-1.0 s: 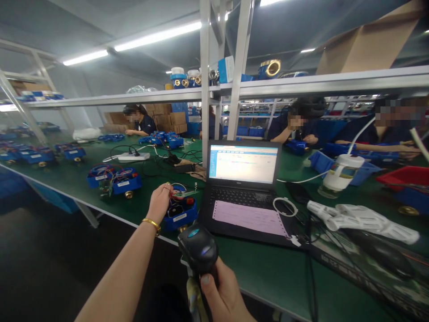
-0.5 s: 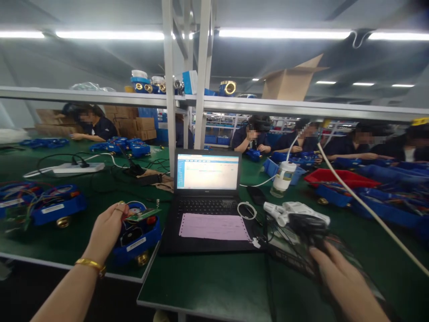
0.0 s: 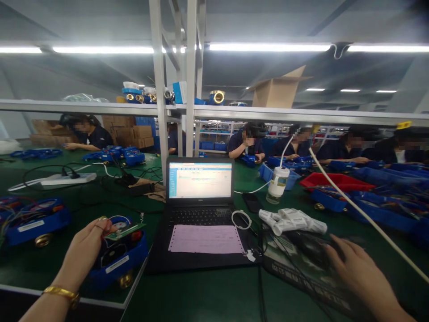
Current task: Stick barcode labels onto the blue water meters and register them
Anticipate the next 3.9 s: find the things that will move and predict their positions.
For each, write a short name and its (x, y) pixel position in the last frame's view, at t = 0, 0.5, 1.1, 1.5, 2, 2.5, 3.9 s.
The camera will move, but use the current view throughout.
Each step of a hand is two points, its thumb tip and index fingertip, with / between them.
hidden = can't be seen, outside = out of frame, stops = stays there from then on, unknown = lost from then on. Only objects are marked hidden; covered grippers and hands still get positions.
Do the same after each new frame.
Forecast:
black computer mouse: (312, 247) (302, 242) stops
right hand: (327, 246)/(329, 236) (302, 247)/(298, 232) stops

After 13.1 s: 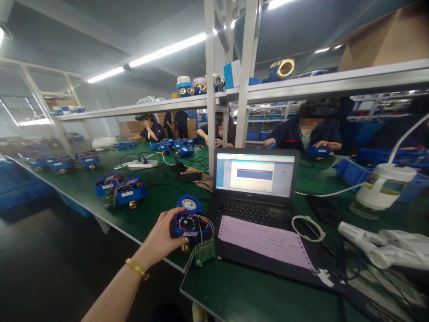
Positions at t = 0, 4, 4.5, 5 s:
blue water meter with circuit board: (190, 224) hidden (162, 184) (162, 184)
blue water meter with circuit board: hidden hidden outside (297, 296)

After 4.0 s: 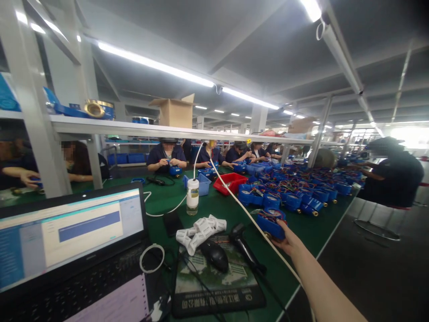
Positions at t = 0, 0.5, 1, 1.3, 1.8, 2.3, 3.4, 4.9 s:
blue water meter with circuit board: (271, 224) (230, 272) outside outside outside outside outside outside

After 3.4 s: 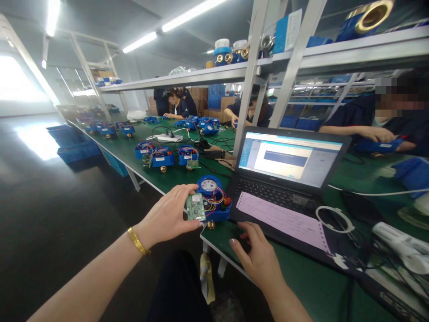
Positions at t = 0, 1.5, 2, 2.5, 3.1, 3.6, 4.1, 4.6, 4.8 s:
blue water meter with circuit board: (212, 200) (209, 183) stops
white strip of barcode labels: (404, 250) (404, 250) (404, 250) outside outside outside outside outside outside
right hand: (235, 237)/(237, 226) (261, 239)/(263, 222) outside outside outside outside outside outside outside

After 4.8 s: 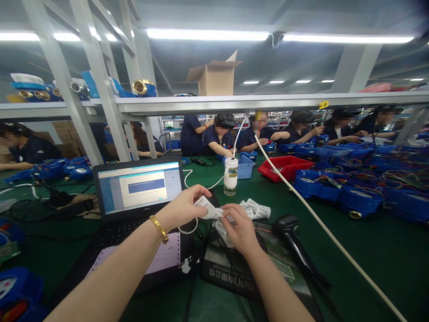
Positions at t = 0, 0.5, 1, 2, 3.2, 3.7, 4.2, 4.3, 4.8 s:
blue water meter with circuit board: (19, 293) (19, 293) (19, 293) (19, 293) (19, 293) (19, 293) outside (31, 318) (39, 309)
white strip of barcode labels: (216, 215) (215, 207) (227, 221) (229, 230) (232, 234) (226, 237) stops
single white barcode label: hidden hidden hidden hidden (236, 206) (223, 214) (207, 223) (158, 257) outside
left hand: (206, 213)/(210, 200) (208, 200)/(206, 195) (224, 204)/(223, 196) (223, 209)/(229, 202) (230, 213)/(233, 206) (202, 229)/(198, 206) outside outside outside
right hand: (225, 217)/(223, 220) (225, 216)/(224, 210) (229, 212)/(229, 218) (232, 210)/(232, 206) (242, 208)/(241, 210) unknown

